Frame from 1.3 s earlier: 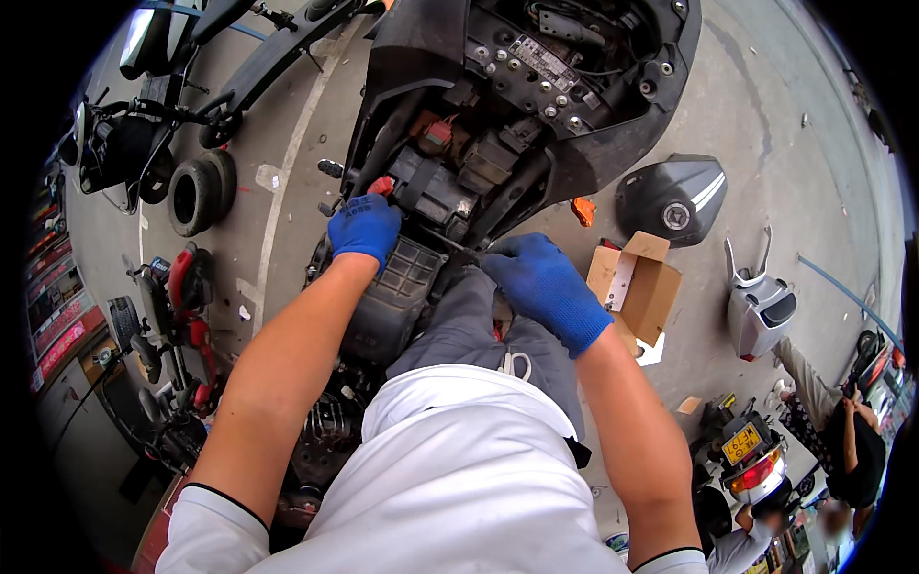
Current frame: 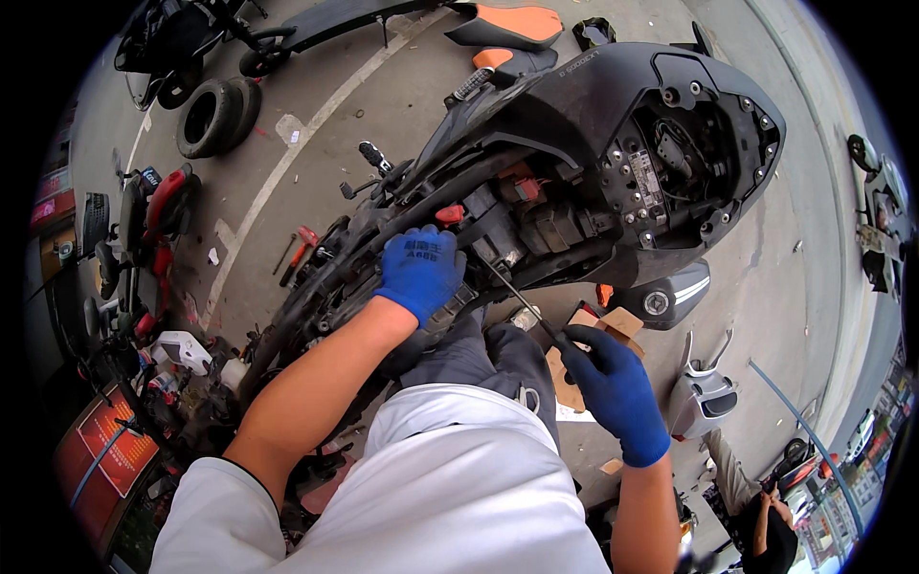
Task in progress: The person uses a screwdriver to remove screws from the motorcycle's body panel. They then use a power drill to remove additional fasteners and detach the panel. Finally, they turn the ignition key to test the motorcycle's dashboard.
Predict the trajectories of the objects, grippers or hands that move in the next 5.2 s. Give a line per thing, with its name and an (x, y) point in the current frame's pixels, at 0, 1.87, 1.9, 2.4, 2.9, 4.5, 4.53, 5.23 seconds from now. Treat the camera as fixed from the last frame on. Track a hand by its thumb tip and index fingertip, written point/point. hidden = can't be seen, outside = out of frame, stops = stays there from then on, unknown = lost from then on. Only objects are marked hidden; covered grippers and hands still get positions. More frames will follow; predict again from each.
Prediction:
long screwdriver with green-black handle: (528, 309) (484, 501) (481, 498) (501, 503) (514, 505) (584, 549) (585, 550) (568, 560)
left hand: (462, 259)/(449, 251) (597, 313)/(589, 312) (610, 317)/(603, 314) (634, 408)/(630, 401) (622, 448)/(616, 443) (628, 521)/(624, 518) (628, 523)/(625, 519) (645, 509)/(641, 505)
right hand: (573, 356)/(573, 340) (473, 495)/(471, 492) (466, 493)/(465, 490) (461, 467)/(461, 465) (497, 500)/(496, 498) (577, 553)/(575, 552) (579, 554)/(576, 552) (561, 565)/(561, 565)

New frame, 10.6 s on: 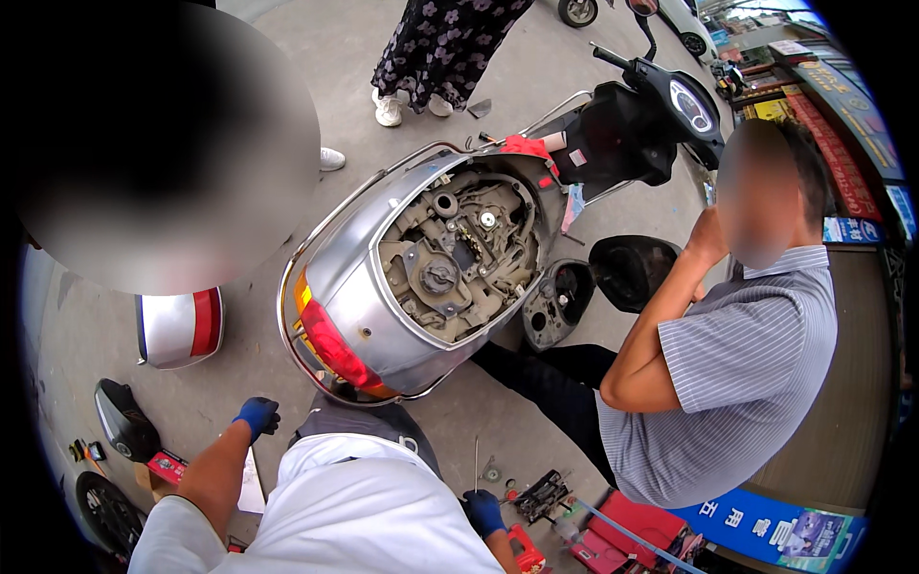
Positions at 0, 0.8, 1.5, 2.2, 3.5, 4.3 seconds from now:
long screwdriver with green-black handle: (475, 474) (479, 457) (478, 463) (471, 464) hidden (285, 542)
left hand: (276, 404)/(277, 407) (270, 420)/(271, 423) (280, 390)/(281, 397) (503, 301)/(527, 251) (265, 515)/(274, 522) (296, 544)/(301, 540)
right hand: (460, 498)/(463, 497) (470, 478)/(469, 481) (468, 486)/(466, 488) (463, 488)/(462, 489) (458, 397)/(465, 392) (383, 430)/(374, 412)

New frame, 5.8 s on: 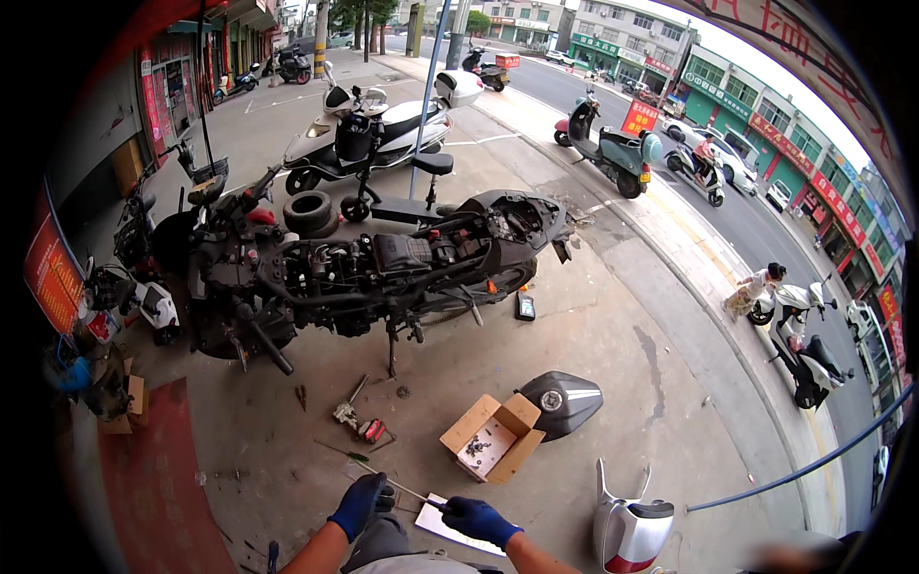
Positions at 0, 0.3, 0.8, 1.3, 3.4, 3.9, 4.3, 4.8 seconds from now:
long screwdriver with green-black handle: (412, 492) (520, 514) (478, 461) (456, 437) (411, 412) stops
red and black pliers: (300, 396) (300, 396) (300, 396) (300, 396) (304, 395) (296, 392) (296, 392) (336, 376)
left hand: (380, 478)/(386, 482) (352, 435)/(357, 441) (372, 309)/(368, 309) (434, 239)/(444, 240) (341, 311)/(365, 298) (339, 314)/(362, 303) (340, 313)/(363, 304) (370, 297)/(392, 288)
right hand: (443, 517)/(447, 513) (519, 531)/(524, 540) (480, 464)/(481, 470) (456, 437)/(459, 444) (292, 415)/(290, 410) (292, 406)/(289, 401) (292, 405)/(289, 399) (305, 396)/(305, 398)

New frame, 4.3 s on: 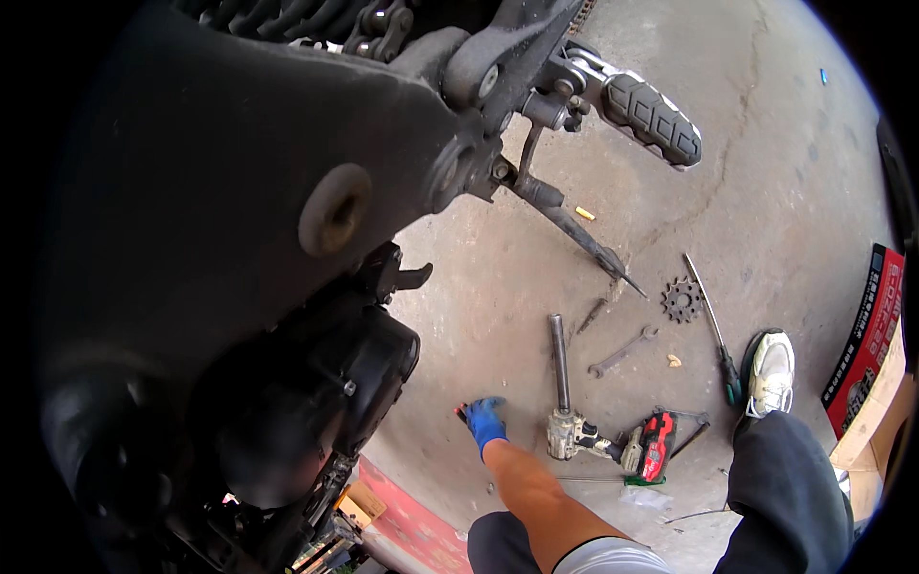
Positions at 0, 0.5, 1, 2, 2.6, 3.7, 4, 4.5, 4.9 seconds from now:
red and black pliers: (462, 412) (475, 471) hidden hidden hidden hidden hidden hidden hidden
left hand: (259, 515)/(203, 467) (154, 444)/(40, 312) unknown
right hand: (477, 419)/(466, 407) (473, 481)/(479, 474) outside unknown

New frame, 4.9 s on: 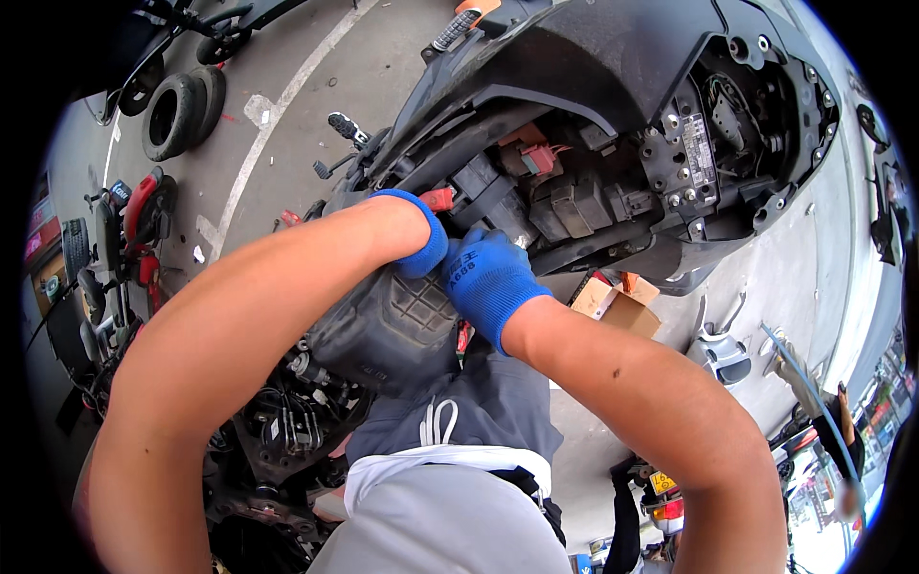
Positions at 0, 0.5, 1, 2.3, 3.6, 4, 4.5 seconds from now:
left hand: (405, 264)/(413, 253) (438, 260)/(436, 259) (433, 249)/(439, 239) (405, 244)/(413, 226) (408, 228)/(412, 219) (410, 226)/(404, 221) (404, 234)/(401, 231)
right hand: (467, 271)/(469, 254) (475, 266)/(476, 249) (464, 265)/(466, 255) (493, 270)/(492, 254) (476, 271)/(473, 250) (463, 276)/(460, 244) (468, 267)/(471, 249)

